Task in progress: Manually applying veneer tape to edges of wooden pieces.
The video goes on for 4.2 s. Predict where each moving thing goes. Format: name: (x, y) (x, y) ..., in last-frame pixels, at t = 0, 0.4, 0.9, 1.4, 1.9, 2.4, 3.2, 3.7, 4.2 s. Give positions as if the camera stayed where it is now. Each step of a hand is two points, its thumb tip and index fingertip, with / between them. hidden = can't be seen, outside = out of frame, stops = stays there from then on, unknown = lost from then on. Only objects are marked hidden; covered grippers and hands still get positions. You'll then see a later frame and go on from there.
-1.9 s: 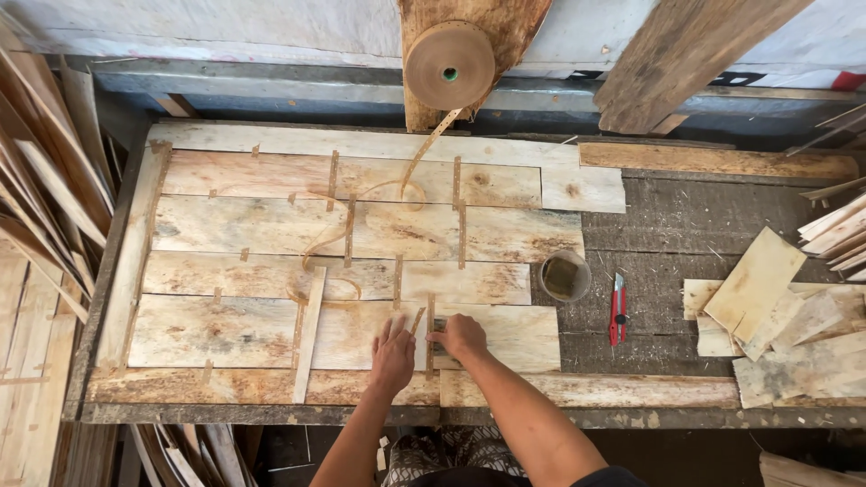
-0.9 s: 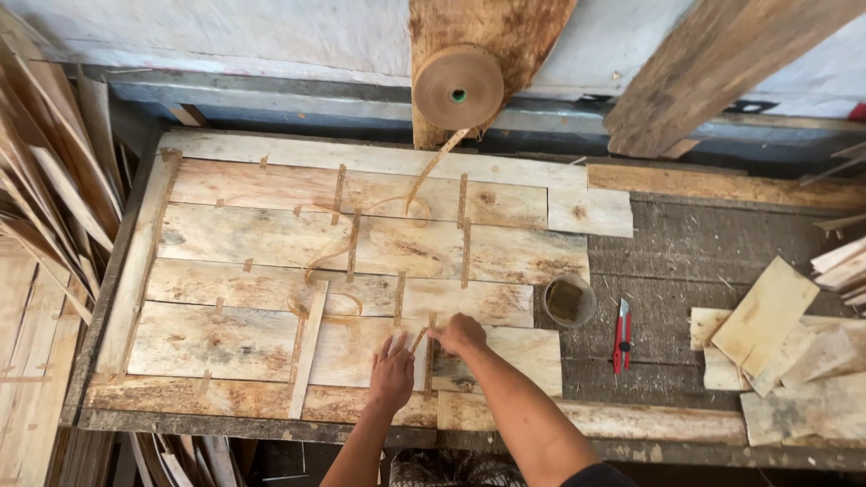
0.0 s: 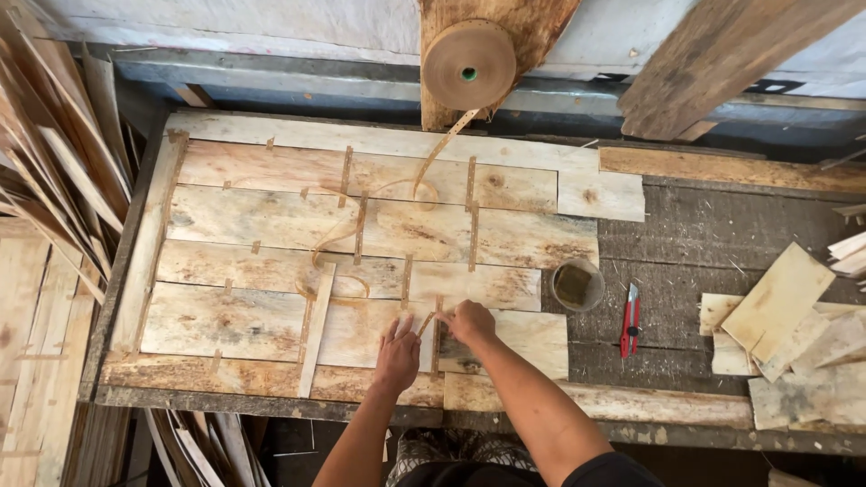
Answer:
short strip of brown veneer tape: (424, 325) (428, 325) (407, 324) (409, 353) (463, 340) (521, 305) (528, 243) (546, 232) (549, 236)
left hand: (418, 341)/(416, 344) (421, 344)/(418, 345) (413, 347)/(413, 352) (421, 370)/(419, 377) (465, 362)/(463, 371) (527, 321)/(523, 330) (530, 257)/(531, 259) (543, 242)/(539, 245) (546, 247)/(540, 247)
right hand: (435, 315)/(456, 337) (435, 376)/(455, 336) (429, 387)/(452, 351) (438, 374)/(446, 357) (471, 360)/(469, 354) (572, 331)/(570, 324) (593, 256)/(588, 247) (558, 242)/(554, 225) (555, 248)/(553, 226)

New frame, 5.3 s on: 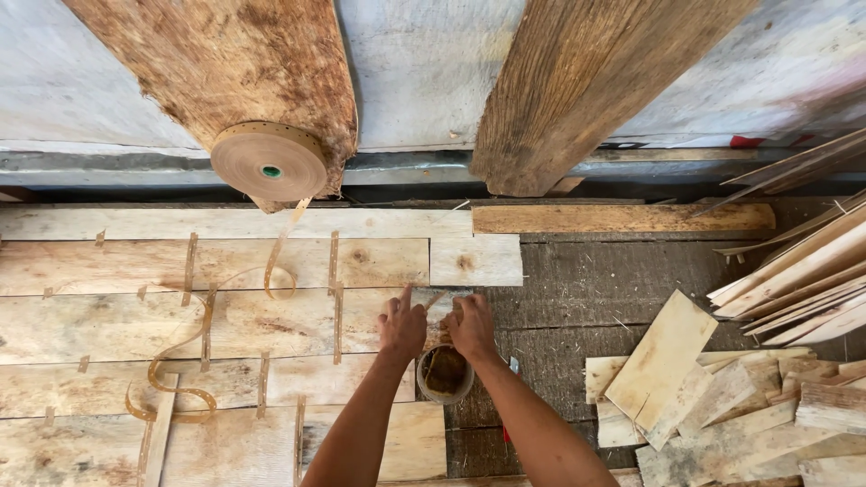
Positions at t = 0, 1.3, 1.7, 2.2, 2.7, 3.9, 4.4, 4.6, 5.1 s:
short strip of brown veneer tape: (433, 300) (452, 287) (449, 295) (449, 294) (449, 296) (456, 293) stops
left hand: (424, 318)/(419, 316) (444, 303)/(441, 298) (440, 308)/(436, 307) (439, 309)/(436, 307) (441, 312)/(438, 309) stops
right hand: (451, 317)/(456, 300) (486, 295)/(498, 274) (463, 306)/(473, 284) (463, 309)/(472, 284) (458, 307)/(476, 283) (493, 293)/(511, 271) (493, 298)/(506, 272) stops

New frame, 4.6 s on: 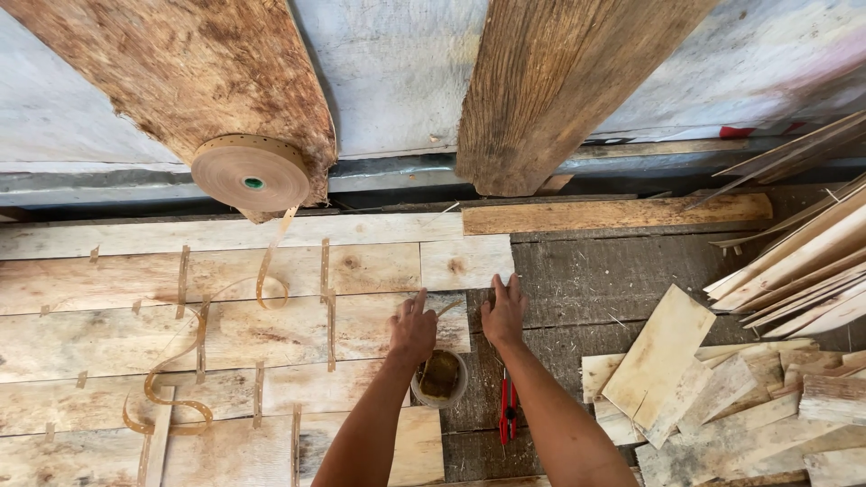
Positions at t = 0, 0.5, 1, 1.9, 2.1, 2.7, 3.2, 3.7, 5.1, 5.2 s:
short strip of brown veneer tape: (447, 308) (445, 304) (430, 297) (445, 361) (443, 362) (443, 364) (442, 362) (444, 362) (438, 368) (437, 370)
left hand: (434, 323)/(428, 321) (434, 320)/(430, 318) (425, 316)/(422, 317) (436, 378)/(436, 384) (432, 381)/(428, 387) (417, 377)/(415, 369) (418, 374)/(414, 375) (418, 376)/(415, 375) (424, 391)/(417, 388) (424, 392)/(416, 386)
right hand: (486, 304)/(497, 275) (484, 306)/(495, 277) (486, 306)/(497, 284) (445, 366)/(447, 366) (443, 370)/(446, 372) (439, 375)/(459, 364) (438, 369)/(456, 357) (429, 373)/(456, 355) (434, 366)/(454, 362) (435, 366)/(454, 361)

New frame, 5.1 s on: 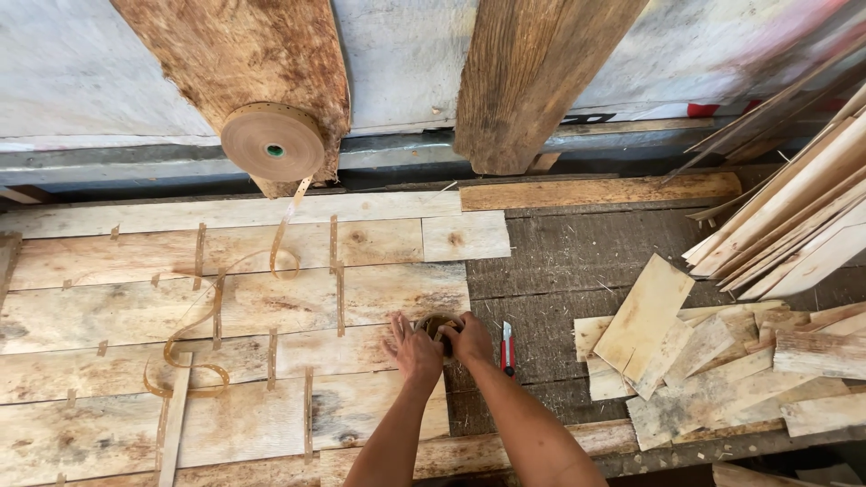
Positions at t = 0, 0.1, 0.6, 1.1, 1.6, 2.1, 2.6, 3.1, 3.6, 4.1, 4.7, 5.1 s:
short strip of brown veneer tape: (442, 331) (442, 333) (434, 339) (421, 331) (455, 302) (482, 284) (488, 245) (471, 213) stops
left hand: (430, 351)/(424, 350) (431, 352)/(423, 348) (432, 355)/(424, 357) (415, 351)/(411, 350) (449, 326)/(451, 327) (478, 309)/(478, 309) (477, 279)/(470, 286) (452, 222)/(443, 209) (442, 216)/(434, 199) (451, 213)/(449, 204) (456, 211)/(463, 192) (464, 210)/(462, 192)
right hand: (439, 329)/(457, 326) (439, 328)/(457, 325) (436, 330)/(455, 329) (441, 328)/(457, 328) (463, 303)/(458, 306) (487, 287)/(483, 291) (491, 246)/(489, 250) (474, 215)/(476, 217) (475, 217)/(477, 220) (480, 214)/(477, 217) stops

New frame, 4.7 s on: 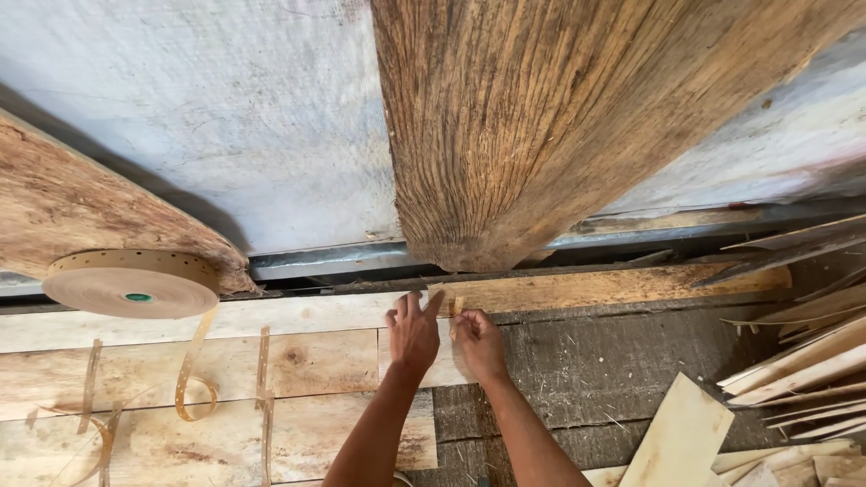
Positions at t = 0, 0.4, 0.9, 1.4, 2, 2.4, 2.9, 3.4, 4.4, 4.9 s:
short strip of brown veneer tape: (457, 313) (452, 316) (455, 318) (457, 321) (441, 310) (435, 319) stops
left hand: (424, 318)/(435, 291) (437, 312)/(435, 287) (433, 294)/(437, 290) (408, 286)/(408, 285) (404, 346)/(423, 309) (404, 343)/(417, 300) (405, 343)/(427, 299) (403, 343)/(431, 301) (417, 333)/(431, 299) (427, 331)/(429, 298)
right hand: (457, 320)/(454, 322) (457, 318)/(453, 318) (458, 318)/(456, 319) (459, 320)/(455, 320) (444, 316)/(445, 320) (435, 311)/(437, 320) (438, 313)/(443, 326) (433, 316)/(439, 332) (447, 300)/(452, 316) (435, 291)/(453, 312)

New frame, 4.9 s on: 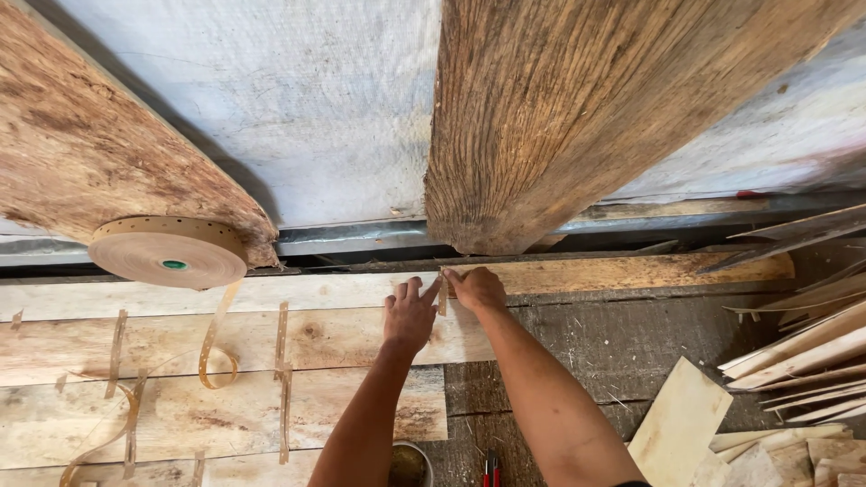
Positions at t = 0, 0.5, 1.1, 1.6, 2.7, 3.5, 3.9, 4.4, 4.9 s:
left hand: (434, 309)/(438, 278) (432, 307)/(439, 274) (432, 308)/(437, 274) (432, 289)/(436, 277) (444, 298)/(425, 282) (444, 316)/(427, 282) stops
right hand: (443, 271)/(460, 293) (440, 272)/(459, 295) (437, 269)/(463, 295) (445, 267)/(460, 292) (442, 274)/(461, 292) (442, 290)/(465, 295) (438, 297)/(465, 295) (438, 290)/(459, 295) (435, 279)/(457, 295)

